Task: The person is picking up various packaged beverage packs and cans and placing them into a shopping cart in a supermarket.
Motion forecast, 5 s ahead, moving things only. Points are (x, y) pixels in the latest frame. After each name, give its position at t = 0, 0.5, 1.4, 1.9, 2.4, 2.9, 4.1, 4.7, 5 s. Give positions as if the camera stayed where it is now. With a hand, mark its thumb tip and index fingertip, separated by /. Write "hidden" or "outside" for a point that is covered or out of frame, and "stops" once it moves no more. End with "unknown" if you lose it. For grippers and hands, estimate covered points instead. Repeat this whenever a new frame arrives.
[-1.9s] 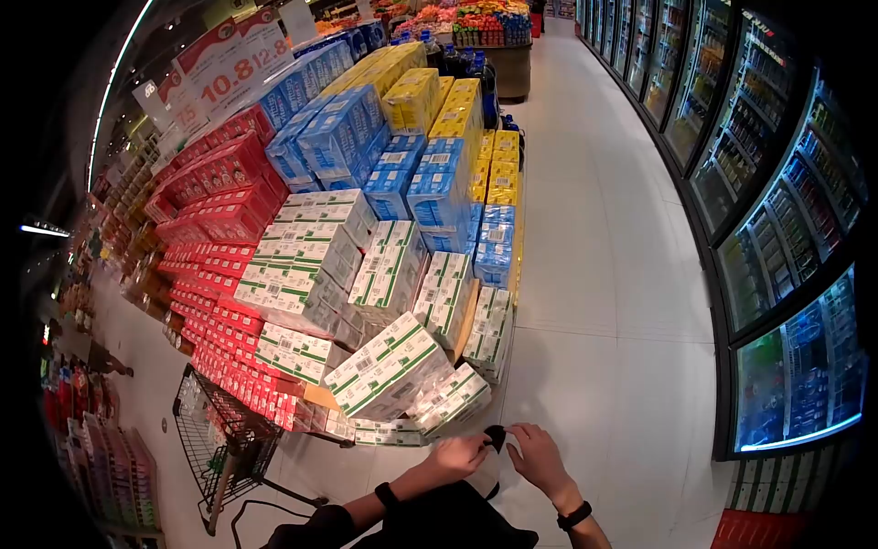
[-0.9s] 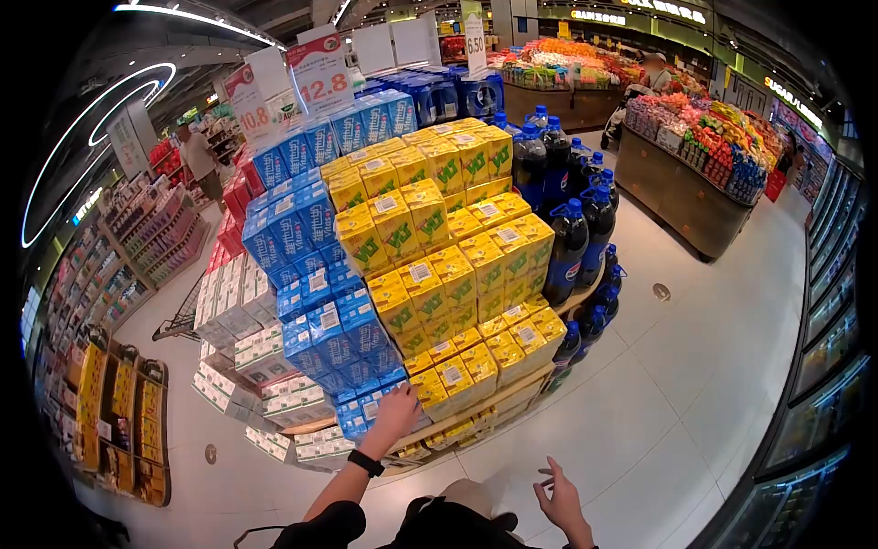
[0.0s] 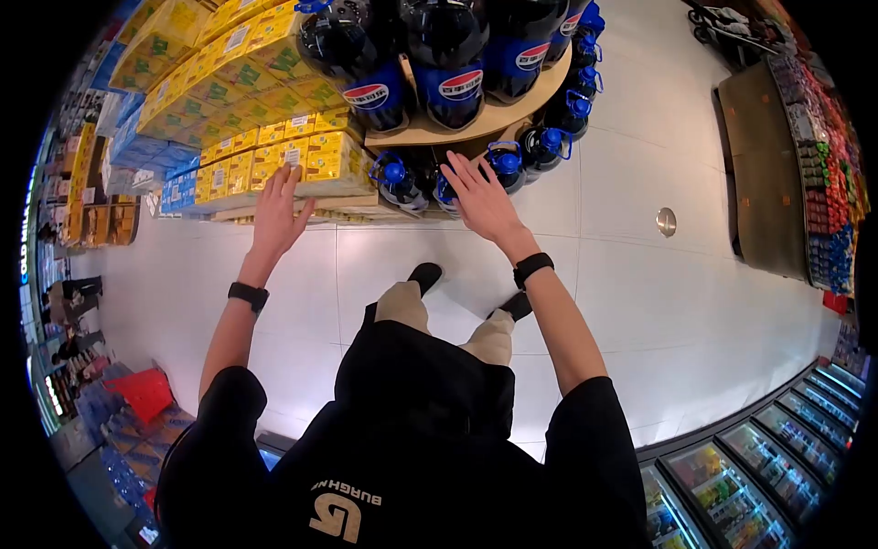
left hand: (303, 195)/(295, 165) (398, 245)/(377, 218) (514, 260)/(505, 259) (548, 402)/(548, 403) (537, 416)/(537, 415) (527, 372)/(529, 362) (596, 192)/(581, 185) (625, 233)/(623, 236) (634, 41)/(628, 41)
right hand: (459, 198)/(446, 167) (561, 128)/(559, 112) outside outside (671, 95)/(674, 39) (652, 271)/(638, 258) (696, 160)/(685, 150) (660, 62)/(644, 53) (654, 33)/(642, 31)

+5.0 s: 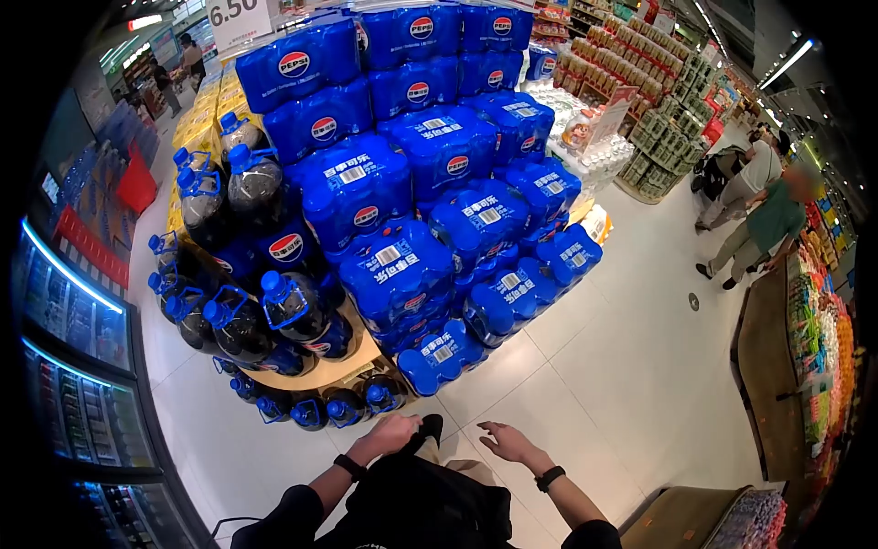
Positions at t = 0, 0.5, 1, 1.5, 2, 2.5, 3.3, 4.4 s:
blue Pepsi six-pack of cans: (542, 63) (542, 63) (542, 63) (542, 63) (542, 63) (542, 63) (515, 62) (538, 61)
left hand: (413, 427)/(420, 423) (560, 274)/(553, 270) (549, 274)/(541, 269) (636, 203)/(635, 193) (627, 131)/(622, 120) (623, 111)/(619, 104) (544, 51)/(530, 71) (567, 50)/(547, 65)
right hand: (481, 439)/(480, 426) (629, 293)/(627, 286) (621, 122)/(615, 100) (608, 109)/(595, 99) (608, 110)/(595, 99) (619, 105)/(601, 91) (509, 33)/(505, 52) (543, 45)/(526, 48)

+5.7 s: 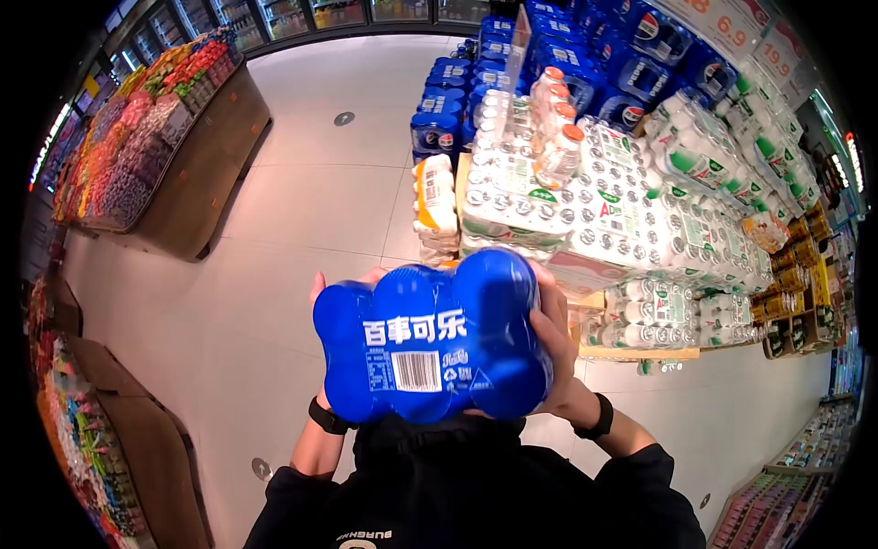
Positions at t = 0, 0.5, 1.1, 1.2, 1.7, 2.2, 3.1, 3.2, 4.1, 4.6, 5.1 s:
blue Pepsi six-pack of cans: (432, 339) (293, 245) (395, 49) (419, 27) outside outside (561, 5) (561, 5) hidden hidden hidden
left hand: (321, 269)/(403, 285) (253, 226)/(285, 232) (362, 64)/(382, 51) (387, 39)/(412, 29) outside (542, 7)/(565, 10) (371, 206)/(382, 208) (366, 250)/(379, 252) (653, 406)/(656, 394) (773, 247)/(787, 230) (768, 247)/(778, 231)
right hand: (476, 391)/(518, 313) (304, 290)/(352, 182) (389, 59)/(447, 61) (410, 39)/(468, 47) outside (543, 6)/(587, 12) (368, 204)/(379, 198) (366, 253)/(374, 247) (622, 456)/(630, 451) (693, 447)/(699, 441) (735, 388)/(741, 381)

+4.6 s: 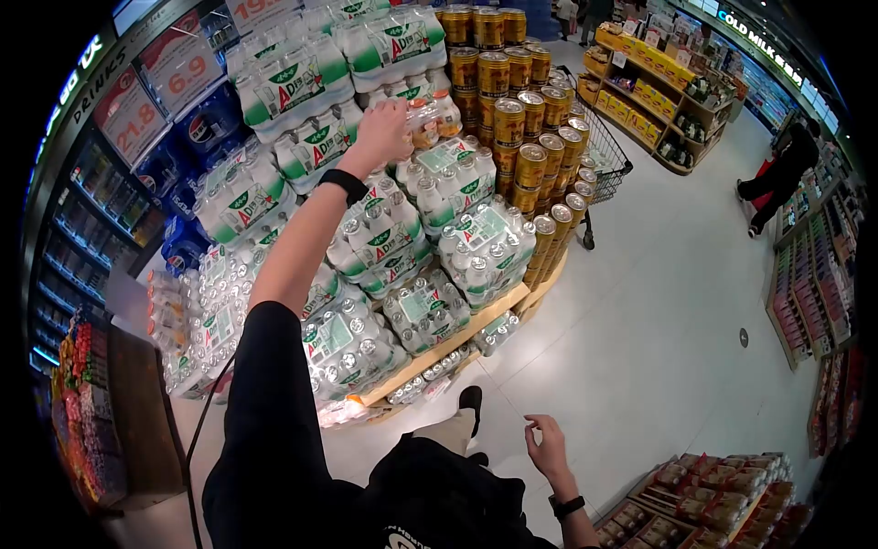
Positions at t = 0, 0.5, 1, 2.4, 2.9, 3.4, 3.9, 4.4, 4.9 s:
four-pack of orange-capped drink bottles: (418, 124) (420, 128) (441, 282) (178, 275) (183, 265) (195, 276) stops
white and green AD calcium milk multipack: (497, 332) (497, 332) (497, 332) (497, 332) (497, 332) (497, 332) (495, 331) (479, 339) (495, 349)
left hand: (407, 143)/(402, 107) (413, 147)/(407, 118) (452, 286)/(466, 263) (195, 309)/(163, 278) (203, 296)/(183, 265) (313, 437)/(313, 426) (469, 333)/(472, 343) (445, 336)/(443, 336) (470, 353)/(462, 345)
right hand: (529, 428)/(529, 418) (533, 321)/(532, 307) (488, 307)/(478, 256) (172, 288)/(182, 263) (172, 278)/(187, 262) (345, 415)/(352, 402) (514, 325)/(521, 326) (524, 326)/(515, 325) (533, 342)/(525, 336)

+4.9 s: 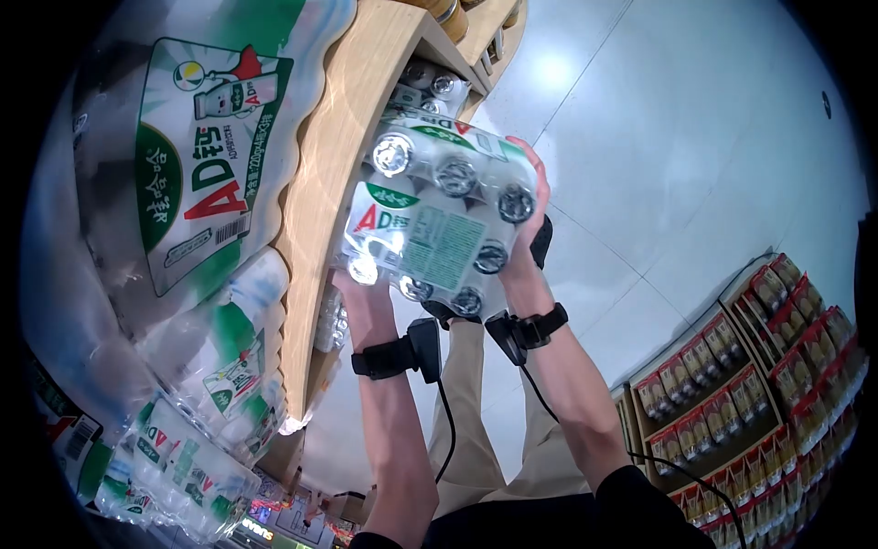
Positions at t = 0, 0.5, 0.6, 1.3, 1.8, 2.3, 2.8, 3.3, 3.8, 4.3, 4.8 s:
white and green AD calcium milk multipack: (436, 213) (495, 521) outside outside outside hidden outside outside (227, 548) (232, 543) outside
left hand: (380, 257)/(356, 241) (400, 424)/(407, 397) (369, 502)/(389, 465) outside unknown
right hand: (536, 168)/(506, 142) (680, 373)/(610, 309) (659, 535)/(599, 459) unknown

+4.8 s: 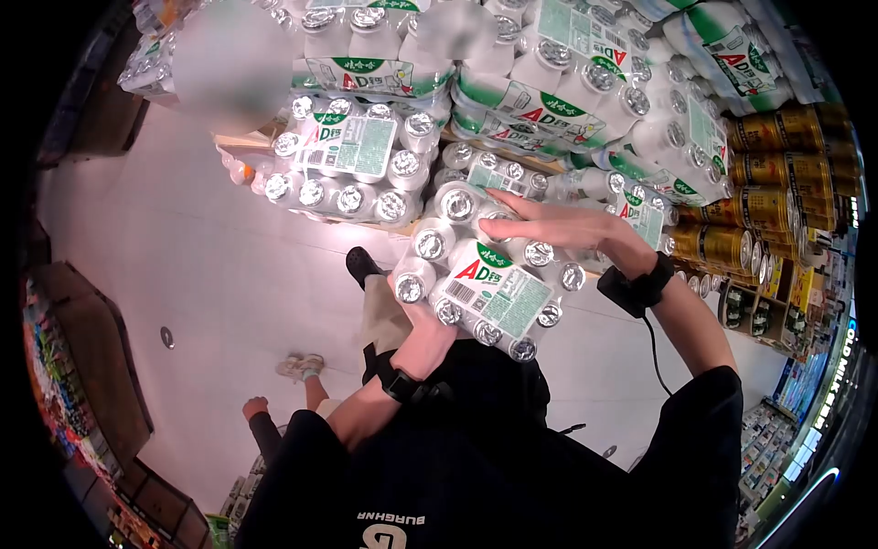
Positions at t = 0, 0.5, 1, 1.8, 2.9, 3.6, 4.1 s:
white and green AD calcium milk multipack: (488, 272) (503, 219) (507, 197) (515, 191) (502, 196) stops
left hand: (399, 265)/(427, 243) (410, 231)/(450, 205) (415, 220)/(454, 194) (426, 199)/(468, 172) (324, 425)/(324, 419) (417, 389)/(428, 382) (486, 368)/(491, 362)
right hand: (489, 229)/(500, 197) (510, 188)/(504, 152) (481, 191)/(503, 136) (509, 241)/(538, 165) (484, 403)/(488, 387) (552, 422)/(550, 417) (621, 393)/(620, 388)

